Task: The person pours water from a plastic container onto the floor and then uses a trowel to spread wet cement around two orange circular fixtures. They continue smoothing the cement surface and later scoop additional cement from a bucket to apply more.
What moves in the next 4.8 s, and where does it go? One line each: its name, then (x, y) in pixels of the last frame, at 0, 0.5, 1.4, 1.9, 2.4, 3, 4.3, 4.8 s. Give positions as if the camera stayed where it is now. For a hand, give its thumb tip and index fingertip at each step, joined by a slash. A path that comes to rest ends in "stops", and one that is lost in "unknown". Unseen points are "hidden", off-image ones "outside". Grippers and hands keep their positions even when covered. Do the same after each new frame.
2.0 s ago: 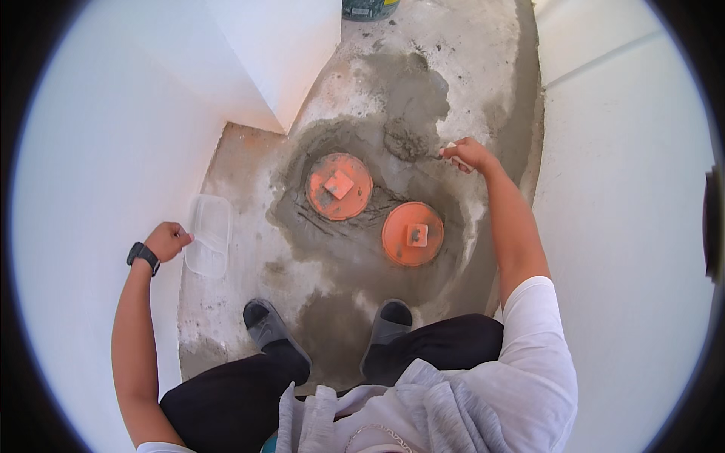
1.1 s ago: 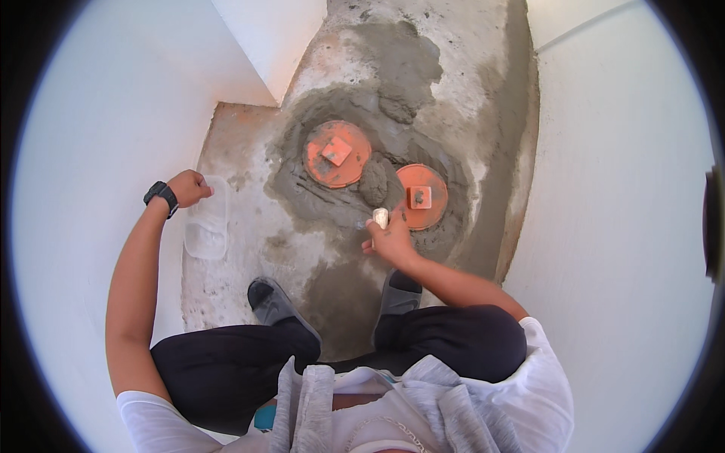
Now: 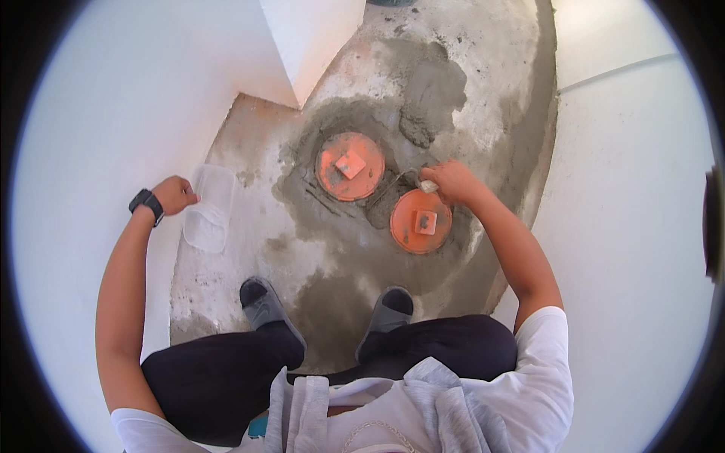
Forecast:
pointed metal trowel with pale handle: (403, 181) (434, 97) (467, 136) (433, 130) (482, 78) (442, 82) (498, 60) (464, 107)
left hand: (196, 199)/(185, 202) (193, 214)/(183, 218) (201, 195)/(190, 199) (199, 207)/(188, 211) (200, 217)/(189, 224) (207, 235)/(197, 241) outside unknown
right hand: (442, 186)/(425, 177) (458, 131)/(455, 115) (481, 175)/(478, 163) (452, 162)/(450, 144) (482, 105)/(486, 102) (457, 119)/(459, 107) (489, 79)/(494, 78) (483, 142)/(479, 125)

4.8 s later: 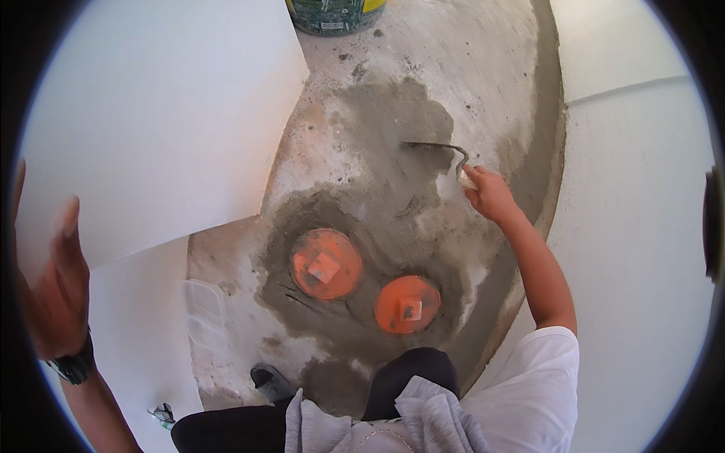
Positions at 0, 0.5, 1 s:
pointed metal trowel with pale handle: (444, 148) (433, 137) (435, 228)
right hand: (469, 191)/(464, 168) (454, 181)/(452, 158) (461, 262)/(456, 240)

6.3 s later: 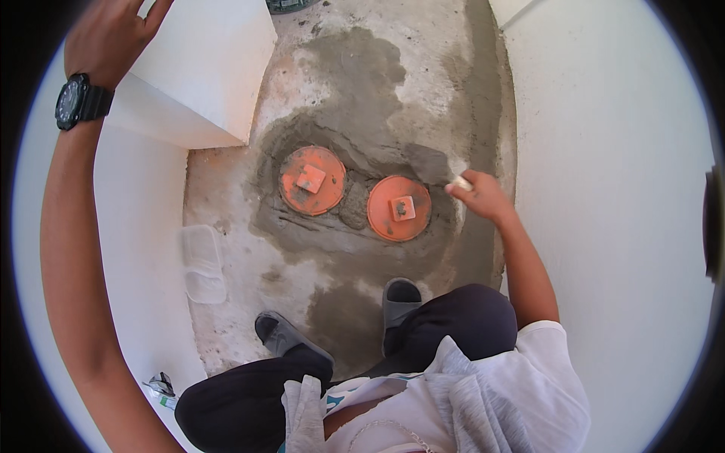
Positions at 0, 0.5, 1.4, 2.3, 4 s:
pointed metal trowel with pale handle: (435, 168) (368, 163) (348, 158) (386, 171) (469, 148)
right hand: (449, 190)/(460, 189) (377, 181)/(391, 175) (357, 167)/(354, 177) (398, 179)/(396, 189) (475, 177)/(488, 172)

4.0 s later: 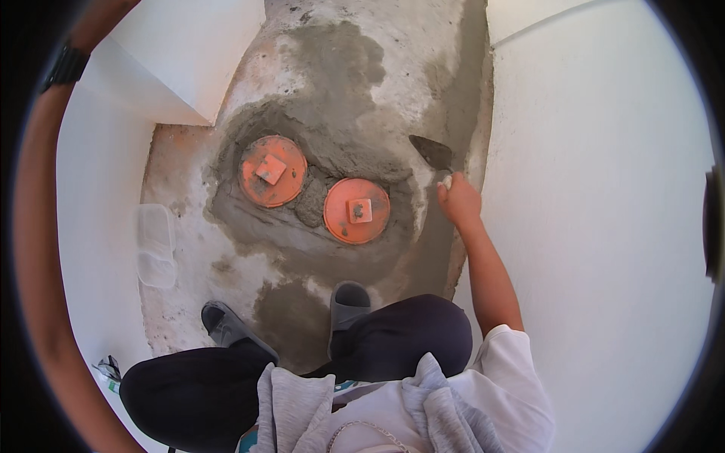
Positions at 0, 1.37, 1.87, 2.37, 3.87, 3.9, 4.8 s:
pointed metal trowel with pale handle: (437, 159) (384, 170) (398, 168) (389, 173) (355, 168) (352, 165) (385, 183)
right hand: (439, 188)/(453, 184) (407, 196)/(415, 182) (413, 195)/(427, 188) (394, 192)/(406, 198) (359, 187)/(361, 204) (353, 184)/(356, 200) (379, 187)/(372, 197)

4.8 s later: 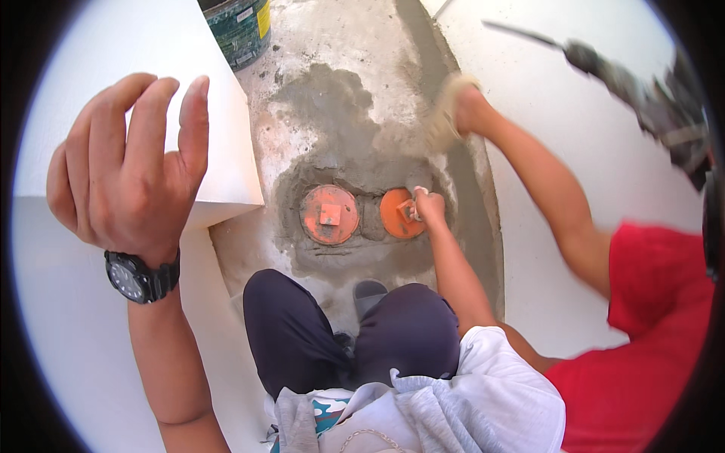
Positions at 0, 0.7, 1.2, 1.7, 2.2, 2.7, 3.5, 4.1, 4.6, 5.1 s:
pointed metal trowel with pale handle: (415, 181) (412, 179) (419, 185) (454, 199) (425, 194) (429, 193) (451, 210) (432, 200) (430, 195) (425, 188)
left hand: (189, 83)/(157, 92) (155, 87)/(133, 94) (151, 86)/(129, 99) (144, 93)/(123, 99) (142, 99)/(121, 102) (136, 97)/(116, 105) (137, 97)/(118, 106) (137, 87)/(113, 107) (142, 87)/(118, 104) (145, 93)/(125, 106)
right hand: (413, 187)/(410, 196) (412, 187)/(408, 197) (419, 191)/(412, 198) (461, 219)/(472, 217) (432, 223)/(439, 213) (434, 222)/(443, 214) (451, 225)/(459, 231) (428, 208)/(424, 223) (430, 208)/(423, 222) (427, 195)/(425, 212)

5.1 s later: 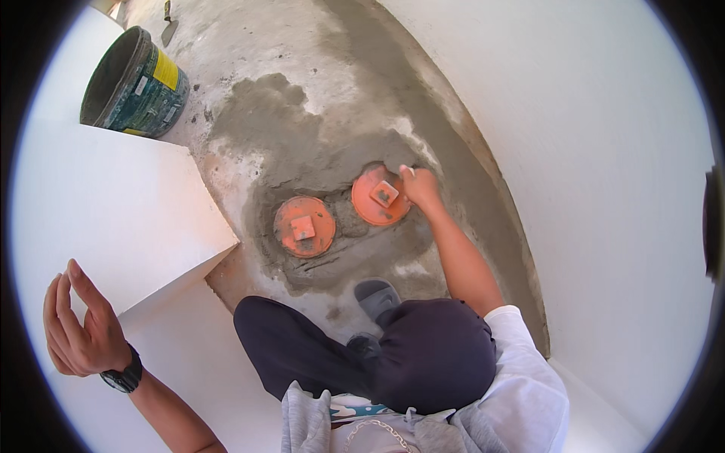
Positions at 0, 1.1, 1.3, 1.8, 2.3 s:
pointed metal trowel with pale handle: (399, 160) (405, 166) (388, 162) (388, 158) (410, 169)
right hand: (403, 168)/(409, 185) (408, 179)/(418, 190) (393, 172)/(403, 183) (393, 169)/(402, 183) (413, 179)/(415, 195)

